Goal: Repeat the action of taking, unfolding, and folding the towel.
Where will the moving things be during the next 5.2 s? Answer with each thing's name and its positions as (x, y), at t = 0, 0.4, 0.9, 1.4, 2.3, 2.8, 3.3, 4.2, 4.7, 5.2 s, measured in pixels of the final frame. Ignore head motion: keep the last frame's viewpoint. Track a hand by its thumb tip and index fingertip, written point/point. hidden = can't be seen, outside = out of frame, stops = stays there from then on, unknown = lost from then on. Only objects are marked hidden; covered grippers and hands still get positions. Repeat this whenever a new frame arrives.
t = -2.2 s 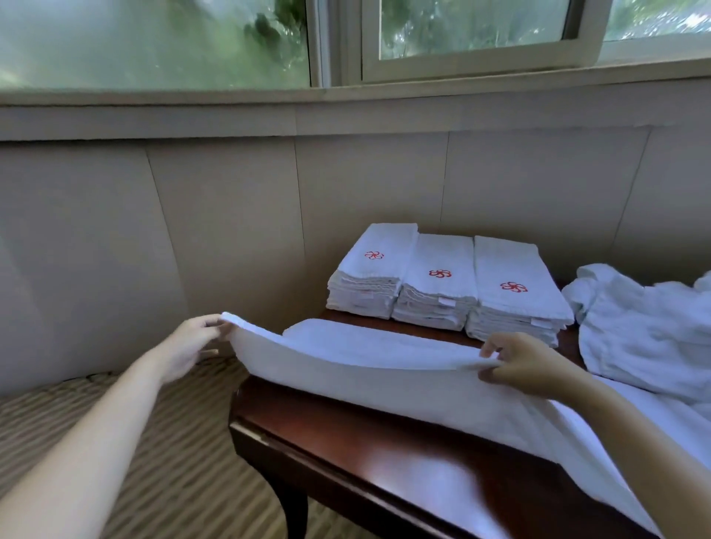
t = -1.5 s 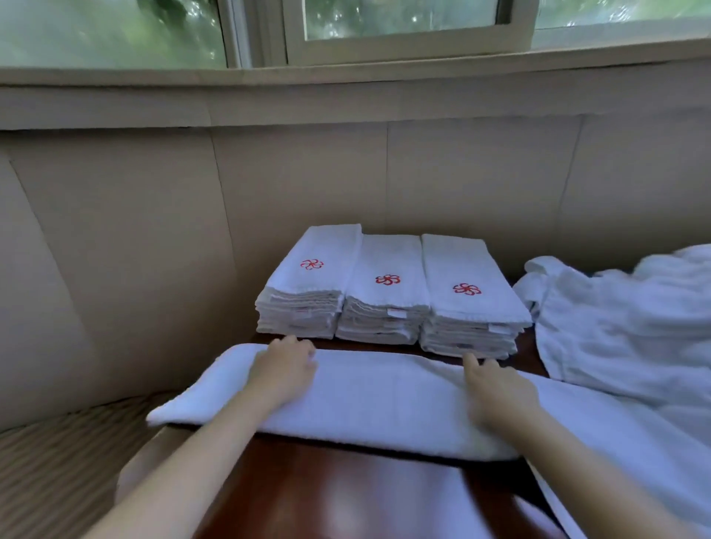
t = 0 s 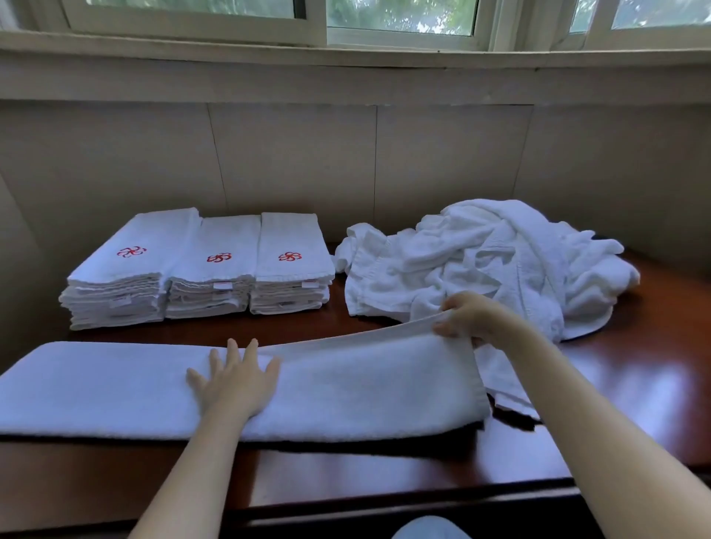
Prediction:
white towel with red flower logo: (261, 391) (255, 392) (251, 396) (281, 386) (294, 390) (297, 379) (373, 375) (331, 368) (327, 368) (302, 317)
left hand: (273, 355)/(252, 336) (308, 376)/(300, 345) (306, 382)/(306, 354) (256, 371)/(237, 347) (50, 360)/(51, 361) (228, 319)/(234, 305) (299, 365)/(274, 363) (243, 364)/(202, 380) (230, 334)/(226, 336) (242, 320)/(258, 317)
right hand: (436, 328)/(434, 326) (442, 351)/(447, 336) (351, 367)/(363, 343) (361, 348)/(359, 330) (268, 320)/(267, 323) (329, 345)/(322, 328) (465, 362)/(462, 356) (444, 362)/(444, 336) (269, 372)/(287, 324) (358, 273)/(343, 273)

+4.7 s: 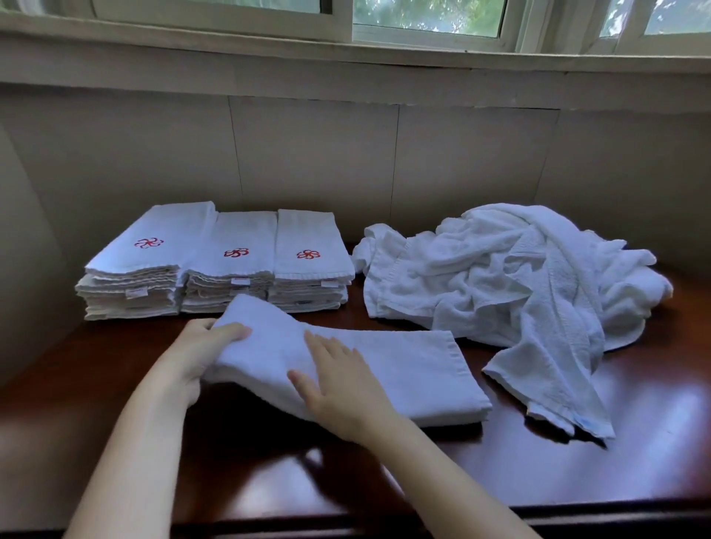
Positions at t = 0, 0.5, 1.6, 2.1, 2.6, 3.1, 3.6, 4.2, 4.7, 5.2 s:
white towel with red flower logo: (347, 372) (327, 318) (316, 371) (319, 365) (292, 363) (237, 211) (237, 243) (235, 240) stops
left hand: (250, 332)/(244, 334) (270, 318)/(281, 315) (212, 347)/(209, 351) (217, 363)/(206, 369) (201, 368)/(161, 335) (163, 226)/(144, 227) (190, 253)/(180, 238) (193, 257)/(193, 245) (229, 248)/(225, 262) (444, 315)/(449, 294)
right hand: (290, 374)/(308, 325) (386, 274)/(371, 274) (340, 328)/(364, 315) (393, 324)/(415, 312) (372, 323)/(382, 321) (303, 156)/(313, 152) (256, 219)/(271, 214) (249, 225)/(264, 213) (261, 278)/(259, 262) (504, 297)/(503, 282)

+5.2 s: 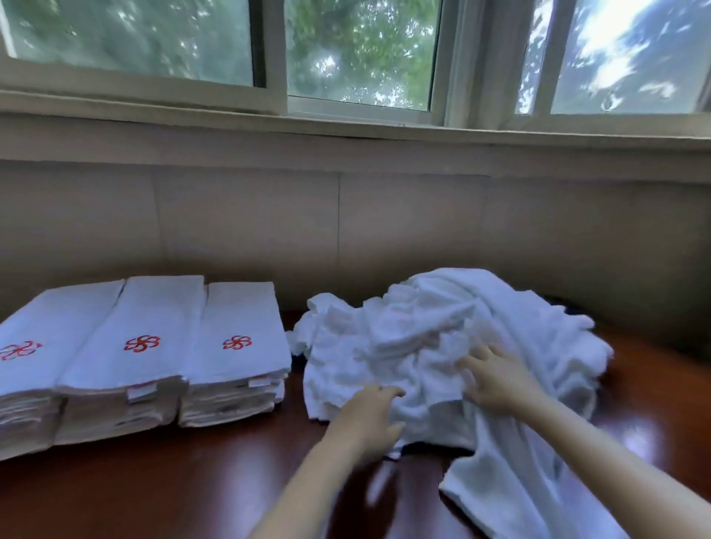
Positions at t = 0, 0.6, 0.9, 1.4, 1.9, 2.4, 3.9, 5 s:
white towel with blue flower logo: (522, 372) (516, 387) (522, 429) (319, 501) outside outside outside (155, 465)
left hand: (398, 418)/(402, 388) (532, 423)/(524, 432) (487, 528)/(528, 525) (176, 493)/(162, 473) outside outside/(162, 532) outside unknown
right hand: (462, 385)/(460, 364) (524, 377)/(532, 377) (518, 405)/(515, 376) (382, 537)/(373, 481) outside/(390, 536) outside outside (675, 176)/(623, 194)

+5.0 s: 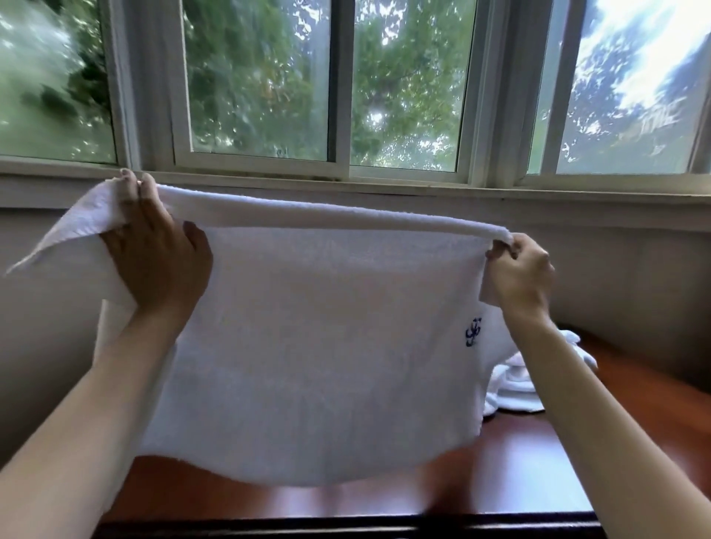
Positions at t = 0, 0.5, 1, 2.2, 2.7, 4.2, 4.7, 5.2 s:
white towel with blue flower logo: (311, 333) (317, 435) (324, 465) (313, 413) (302, 465) (285, 439) (291, 470) (281, 460)
left hand: (180, 227)/(133, 175) (269, 419)/(261, 404) (248, 399)/(234, 412) (156, 392)/(141, 394) (268, 456)/(268, 443) (136, 369)/(141, 361) (139, 461)/(135, 435) (127, 439)/(131, 411)
right hand: (504, 239)/(492, 244) (358, 431)/(359, 412) (404, 400)/(399, 397) (461, 424)/(450, 437) (441, 449)/(433, 447) (395, 331)/(397, 333) (410, 419)/(394, 391) (410, 418)/(403, 382)

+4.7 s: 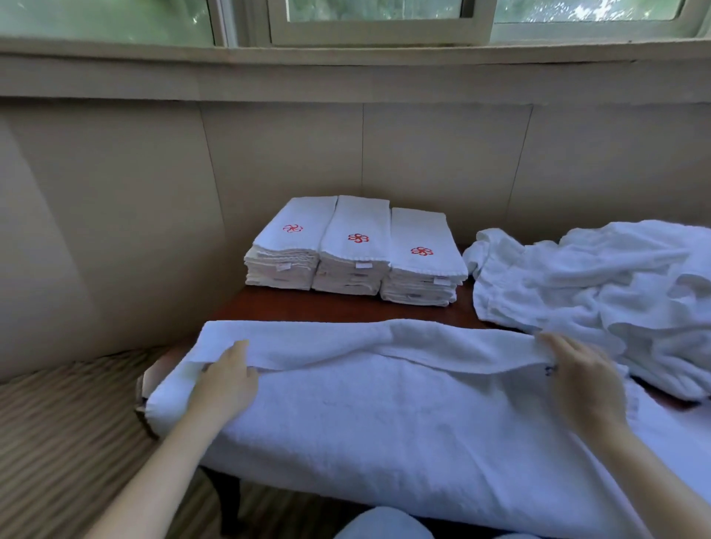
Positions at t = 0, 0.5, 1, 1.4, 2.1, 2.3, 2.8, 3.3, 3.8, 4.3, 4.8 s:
white towel with blue flower logo: (400, 411) (387, 397) (399, 406) (392, 412) (409, 411) (410, 417) (414, 416) (413, 420) (409, 417) (392, 403) (392, 403)
left hand: (244, 364)/(240, 338) (234, 340)/(237, 313) (225, 347)/(214, 327) (459, 351)/(441, 338) (483, 388)/(468, 352) (491, 401)/(484, 361) (478, 384)/(467, 384) (459, 387)/(460, 361) (328, 371)/(339, 364) (365, 343)/(362, 323) (213, 326)/(202, 314)
right hand: (566, 385)/(543, 345) (563, 383)/(558, 335) (560, 396)/(561, 379) (574, 406)/(577, 362) (696, 373)/(680, 379) (622, 376)/(626, 381) (654, 374)/(639, 353) (468, 368)/(468, 346) (399, 348)/(398, 347) (379, 347)/(385, 327) (362, 343)/(372, 320)

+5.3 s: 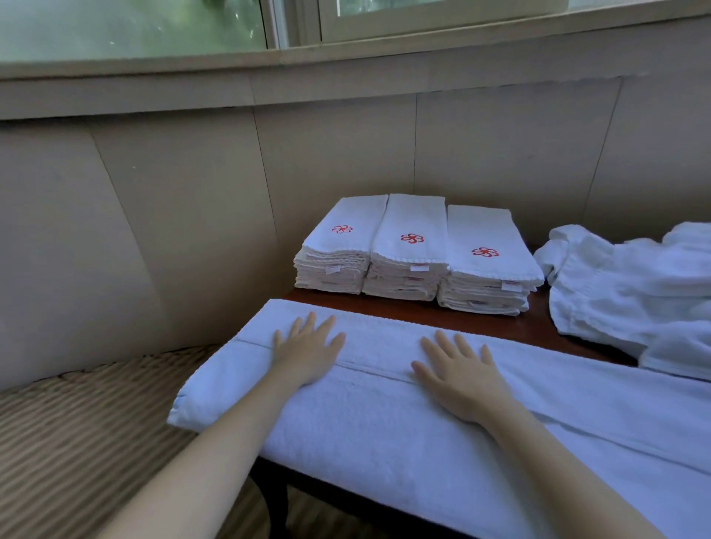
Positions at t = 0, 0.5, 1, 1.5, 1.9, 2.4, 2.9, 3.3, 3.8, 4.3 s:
white towel with blue flower logo: (455, 422) (455, 422) (433, 369) (453, 364) (429, 365) (466, 391) (498, 398) (511, 409) (554, 419) (653, 445)
left hand: (341, 335)/(333, 316) (262, 429)/(279, 422) (228, 305)/(227, 317) (285, 296)/(290, 283) (430, 334)/(419, 313) (486, 367)/(478, 340) (407, 340)/(389, 318) (301, 316)/(288, 313) (487, 346)/(515, 333) (545, 386)/(526, 344)
right hand: (415, 362)/(421, 335) (320, 495)/(306, 421) (435, 350)/(453, 352) (435, 321)/(463, 327) (689, 417)/(671, 415) outside (468, 385)/(486, 358) (435, 396)/(458, 354) (556, 379)/(548, 370) outside

